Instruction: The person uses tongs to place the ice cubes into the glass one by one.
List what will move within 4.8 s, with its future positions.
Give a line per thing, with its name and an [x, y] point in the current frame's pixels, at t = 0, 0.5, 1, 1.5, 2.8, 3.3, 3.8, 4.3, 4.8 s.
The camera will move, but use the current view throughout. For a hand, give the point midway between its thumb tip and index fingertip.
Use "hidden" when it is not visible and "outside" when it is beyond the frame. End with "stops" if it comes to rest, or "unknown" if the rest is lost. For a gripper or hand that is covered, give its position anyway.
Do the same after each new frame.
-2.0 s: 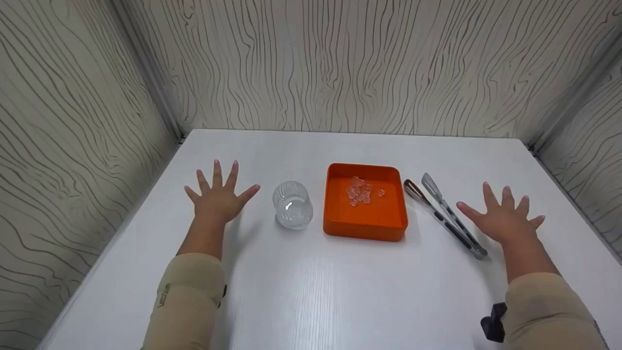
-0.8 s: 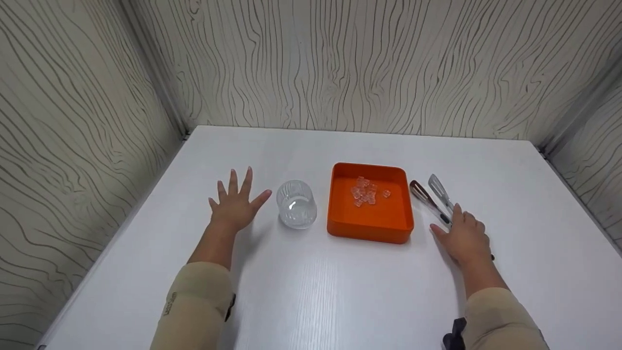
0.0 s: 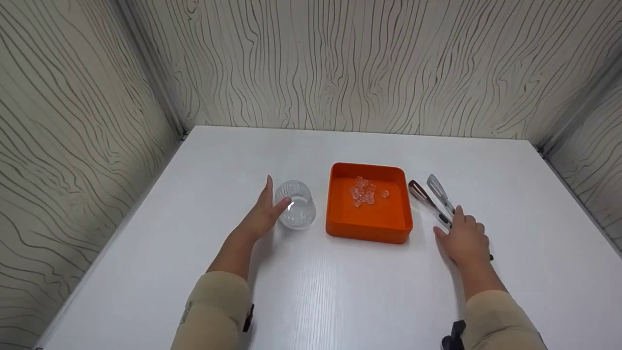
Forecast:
ribbed clear glass: [295, 204] [295, 204] [298, 204] [299, 204] [299, 206] [292, 204] [302, 205] [331, 226] [356, 249]
metal tongs: [447, 217] [447, 217] [448, 216] [449, 217] [458, 216] [468, 203] [468, 197] [455, 194] [448, 191]
left hand: [289, 194] [299, 207] [302, 207] [306, 208] [308, 209] [301, 207] [312, 209] [342, 228] [367, 253]
right hand: [453, 226] [454, 226] [458, 226] [460, 231] [472, 230] [483, 220] [482, 213] [473, 209] [464, 205]

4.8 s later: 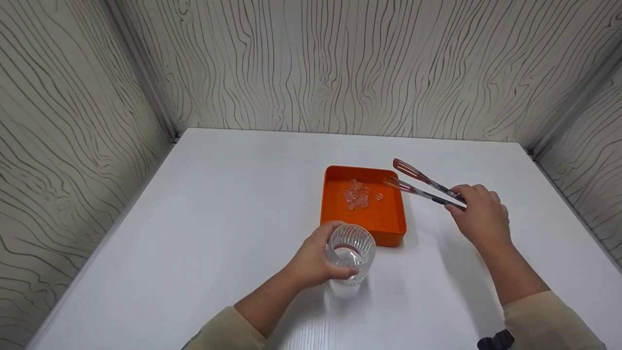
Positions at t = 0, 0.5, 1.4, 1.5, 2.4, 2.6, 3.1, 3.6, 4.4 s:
metal tongs: [441, 193] [437, 194] [440, 192] [440, 193] [411, 203] [405, 205] [396, 209] [393, 210] [400, 209]
right hand: [457, 207] [452, 208] [455, 205] [455, 205] [427, 216] [421, 217] [411, 221] [409, 220] [415, 220]

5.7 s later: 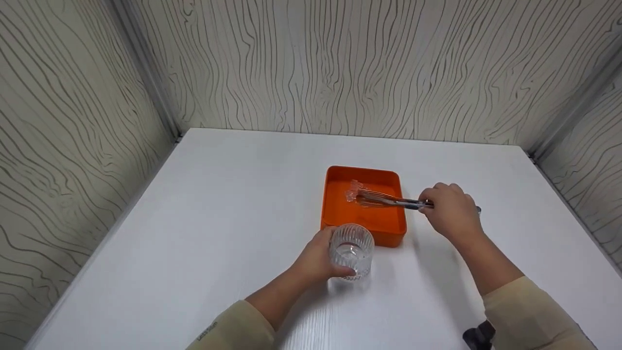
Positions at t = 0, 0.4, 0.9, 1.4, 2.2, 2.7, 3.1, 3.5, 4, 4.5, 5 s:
metal tongs: [412, 204] [415, 205] [411, 220] [405, 231] [410, 226] [416, 212] [418, 205] [415, 204] [410, 206] [409, 205] [404, 207]
clear ice cube: [362, 197] [363, 198] [353, 217] [348, 231] hidden hidden hidden hidden hidden hidden hidden
right hand: [428, 216] [434, 218] [428, 232] [421, 242] [425, 238] [433, 225] [435, 217] [432, 215] [427, 216] [425, 215] [420, 216]

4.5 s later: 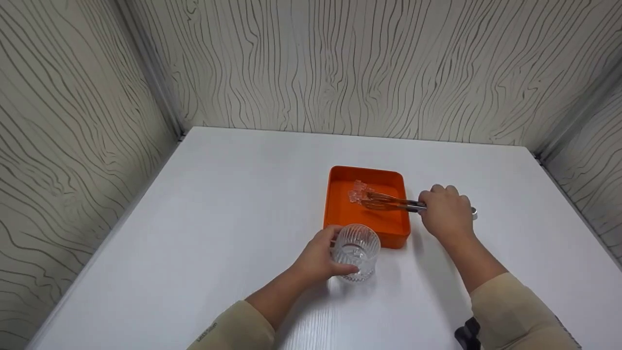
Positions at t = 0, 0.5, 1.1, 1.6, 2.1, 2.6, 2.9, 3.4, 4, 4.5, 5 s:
metal tongs: [413, 206] [408, 208] [412, 207] [416, 203] [415, 211] [411, 226] [411, 230] [411, 231] [413, 225] [423, 208] [413, 206]
clear ice cube: [366, 202] [364, 204] [365, 202] [366, 197] [357, 206] [353, 224] [354, 229] hidden hidden hidden hidden
right hand: [429, 216] [425, 218] [428, 217] [434, 215] [433, 223] [430, 239] [428, 243] [426, 243] [428, 238] [441, 223] [429, 219]

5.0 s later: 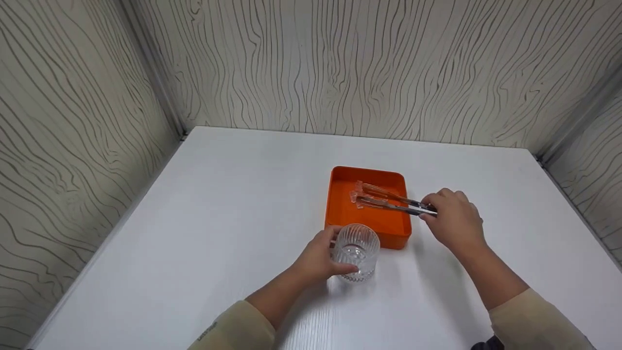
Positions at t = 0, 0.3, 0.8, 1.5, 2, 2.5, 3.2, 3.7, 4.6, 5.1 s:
metal tongs: [414, 207] [406, 208] [402, 211] [400, 212] [400, 212] [395, 212] [405, 209] [415, 210] [419, 230] [420, 231]
clear ice cube: [360, 205] [359, 205] [359, 205] [358, 205] [356, 204] [352, 204] [358, 198] [362, 199] [359, 223] hidden
right hand: [430, 220] [424, 220] [419, 221] [419, 222] [417, 222] [410, 222] [420, 221] [432, 224] [437, 243] [436, 244]

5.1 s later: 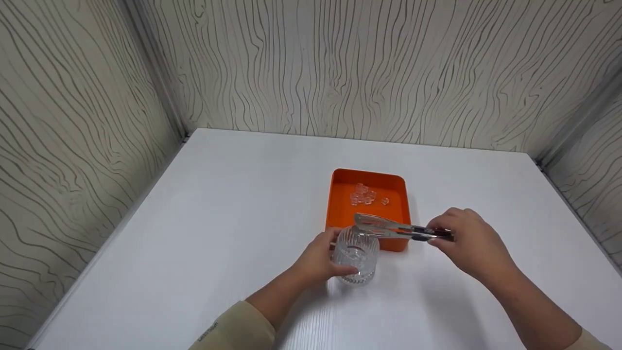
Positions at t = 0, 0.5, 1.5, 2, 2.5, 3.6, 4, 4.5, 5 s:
metal tongs: [420, 233] [420, 231] [426, 204] [423, 201] [417, 201] [413, 213] [414, 213] [416, 209] [419, 210]
clear ice cube: [385, 201] [385, 201] [385, 201] [385, 201] [385, 201] [371, 208] [369, 207] [369, 200] [365, 202]
right hand: [436, 247] [435, 245] [446, 218] [440, 212] [435, 212] [429, 223] [429, 224] [434, 221] [435, 224]

